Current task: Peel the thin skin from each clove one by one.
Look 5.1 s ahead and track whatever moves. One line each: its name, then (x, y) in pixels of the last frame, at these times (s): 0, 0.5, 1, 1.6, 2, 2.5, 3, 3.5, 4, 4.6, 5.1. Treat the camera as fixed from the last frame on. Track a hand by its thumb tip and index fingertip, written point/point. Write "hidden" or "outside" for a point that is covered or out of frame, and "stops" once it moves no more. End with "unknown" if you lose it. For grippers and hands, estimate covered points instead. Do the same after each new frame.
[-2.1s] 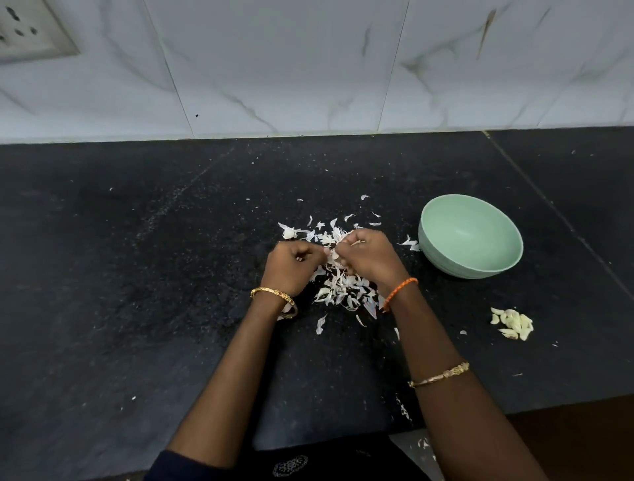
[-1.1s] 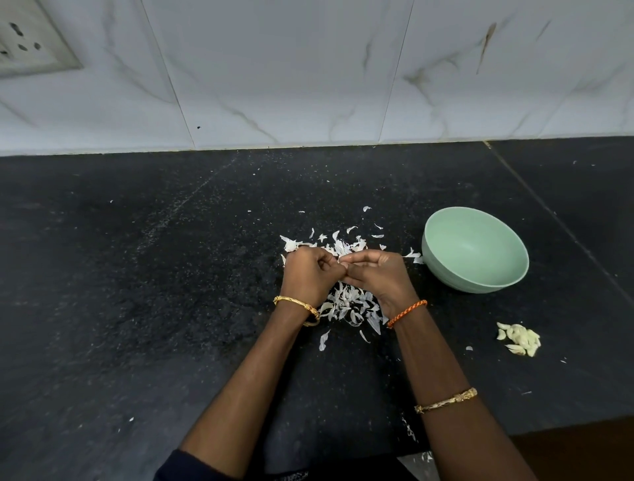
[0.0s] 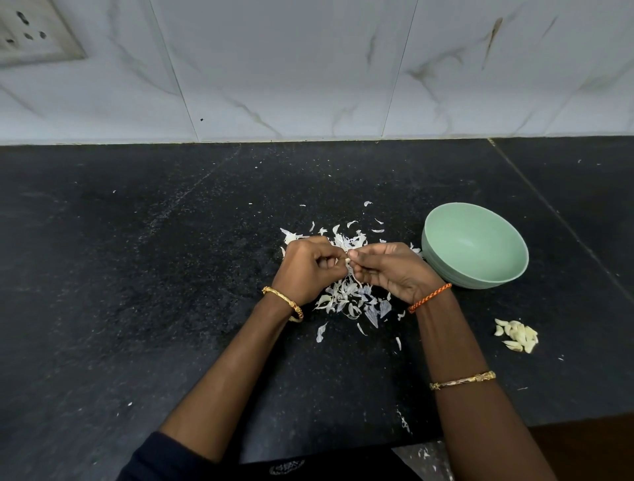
garlic clove: (348, 260) (345, 251) (341, 251) (350, 249) (345, 251) (342, 250) (343, 247) (354, 241) (349, 245) (343, 250) (347, 247)
left hand: (341, 263)/(346, 258) (344, 256)/(344, 257) (331, 250)/(335, 261) (346, 249)/(343, 252) (343, 251)/(342, 254) (338, 246)/(332, 251) (336, 253)/(327, 257) (332, 244)/(328, 258) (349, 237)/(346, 239) (340, 249)/(342, 249) (349, 241)/(348, 250)
right hand: (347, 258)/(347, 259) (346, 250)/(344, 245) (345, 254)/(337, 249) (346, 252)/(344, 247) (349, 252)/(343, 243) (347, 250)/(340, 244) (344, 250)/(337, 243) (351, 247)/(343, 236) (349, 248)/(347, 249) (348, 253)/(343, 252) (348, 251)/(349, 258)

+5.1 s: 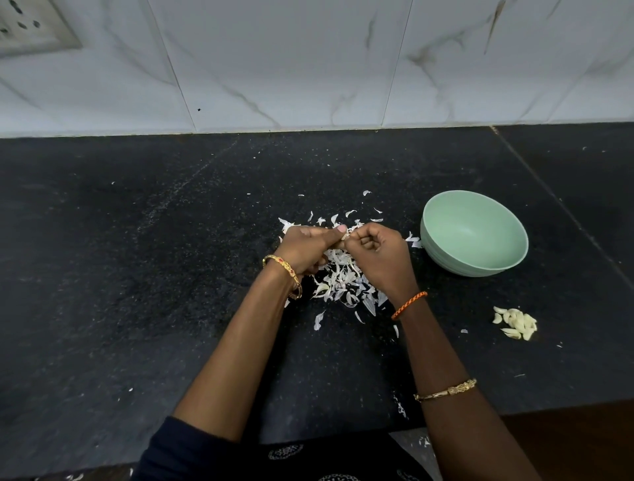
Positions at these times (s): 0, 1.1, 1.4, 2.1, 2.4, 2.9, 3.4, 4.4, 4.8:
garlic clove: (345, 236) (340, 236) (340, 237) (339, 235) (370, 254) (494, 307) (502, 317) hidden hidden
garlic clove: hidden hidden hidden hidden hidden hidden hidden (326, 267) (350, 244)
left hand: (346, 229)/(346, 239) (339, 238)/(339, 239) (338, 234)/(336, 239) (337, 234)/(326, 249) (350, 246)/(336, 268) (465, 292)/(464, 297) (483, 312)/(475, 313) (315, 263)/(322, 267) (346, 246)/(347, 245)
right hand: (345, 240)/(346, 247) (342, 240)/(343, 235) (342, 245)/(341, 245) (345, 239)/(342, 228) (371, 257)/(370, 250) (502, 307)/(498, 300) (512, 307)/(503, 300) (337, 265)/(334, 265) (352, 248)/(354, 240)

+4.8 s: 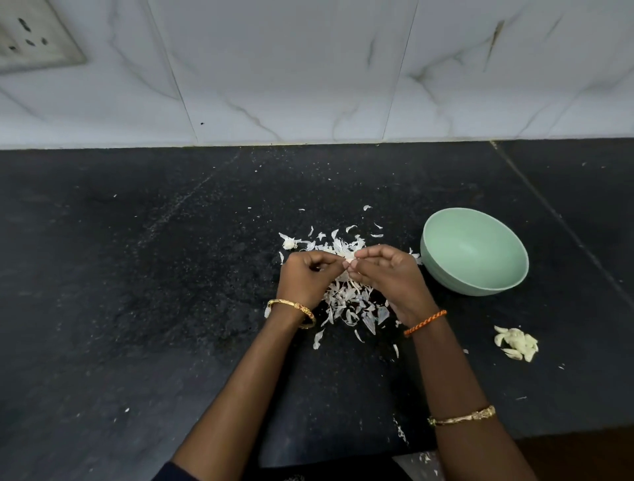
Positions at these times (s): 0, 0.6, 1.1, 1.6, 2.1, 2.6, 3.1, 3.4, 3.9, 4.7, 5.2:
garlic clove: (350, 261) (348, 254) (351, 254) (361, 251) (357, 256) (356, 253) (368, 247) (363, 255) (358, 263) (360, 258) (364, 256)
left hand: (346, 263)/(347, 262) (344, 254)/(350, 251) (345, 249)/(342, 254) (349, 250)/(349, 252) (357, 257)/(357, 260) (352, 250)/(350, 255) (340, 243)/(329, 266) (350, 249)/(354, 256) (355, 261)/(357, 261) (358, 251)/(349, 261) (363, 246)/(353, 257)
right hand: (352, 265)/(354, 258) (349, 258)/(346, 248) (348, 261)/(350, 250) (360, 256)/(361, 242) (356, 262)/(359, 246) (352, 259)/(356, 247) (366, 255)/(369, 241) (363, 261)/(364, 248) (359, 266)/(359, 255) (358, 269)/(365, 258) (369, 267)/(371, 256)

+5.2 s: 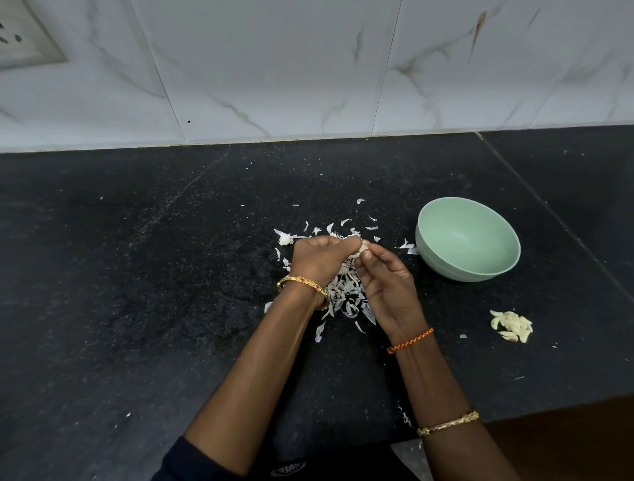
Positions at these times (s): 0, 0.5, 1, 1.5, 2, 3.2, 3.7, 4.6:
garlic clove: (363, 247) (365, 235) (363, 243) (356, 250) (346, 262) (341, 263) (346, 265) (419, 293)
left hand: (361, 238)/(351, 249) (344, 244)/(347, 260) (358, 238)/(359, 239) (354, 244)/(357, 243) (344, 256)/(345, 255) (339, 260)/(338, 246) (338, 268)/(340, 246) (406, 294)/(411, 288)
right hand: (368, 257)/(369, 247) (369, 248)/(367, 234) (362, 252)/(365, 240) (358, 257)/(358, 237) (350, 265)/(348, 245) (340, 267)/(340, 258) (357, 253)/(359, 255) (419, 297)/(424, 296)

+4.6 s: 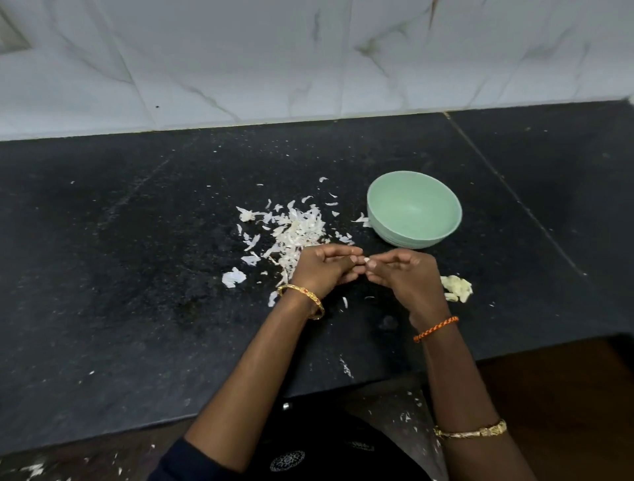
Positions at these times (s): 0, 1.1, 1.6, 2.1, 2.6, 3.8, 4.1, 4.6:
left hand: (354, 261)/(360, 256) (386, 258)/(380, 283) (252, 251)/(260, 221) (270, 248)/(275, 235) (296, 248)/(300, 245) (275, 229)/(288, 230) (303, 223)/(299, 226) (297, 229)/(298, 238)
right hand: (366, 263)/(369, 261) (443, 261)/(436, 262) (285, 263)/(284, 229) (317, 246)/(314, 246) (342, 250)/(331, 242) (308, 237)/(310, 231) (305, 226)/(303, 226) (307, 238)/(306, 231)

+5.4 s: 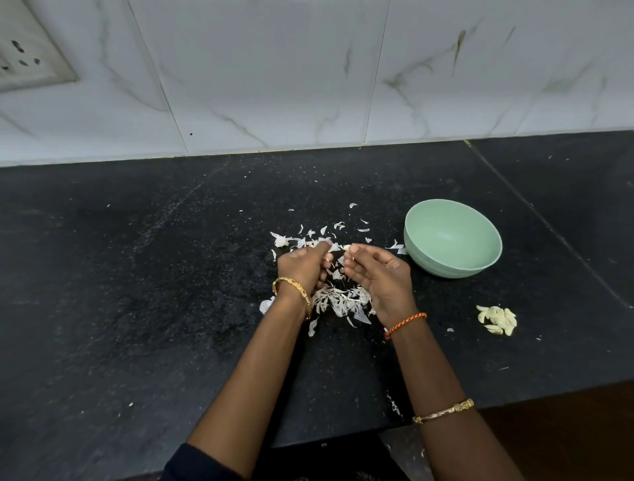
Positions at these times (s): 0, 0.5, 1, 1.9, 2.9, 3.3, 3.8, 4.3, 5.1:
garlic clove: (348, 248) (344, 257) (348, 263) (345, 258) (355, 253) (352, 260) (349, 262) (342, 260) (336, 251)
left hand: (327, 243)/(329, 257) (340, 259)/(342, 260) (341, 261)/(347, 264) (341, 259)/(343, 266) (339, 257)/(339, 256) (348, 260)/(353, 251) (343, 262)/(343, 262) (341, 264)/(331, 265) (320, 248)/(324, 256)
right hand: (350, 249)/(350, 247) (346, 264)/(345, 257) (348, 267)/(347, 263) (349, 265)/(346, 253) (353, 261)/(352, 247) (353, 263)/(352, 256) (351, 257)/(349, 257) (344, 259)/(337, 256) (341, 253)/(340, 251)

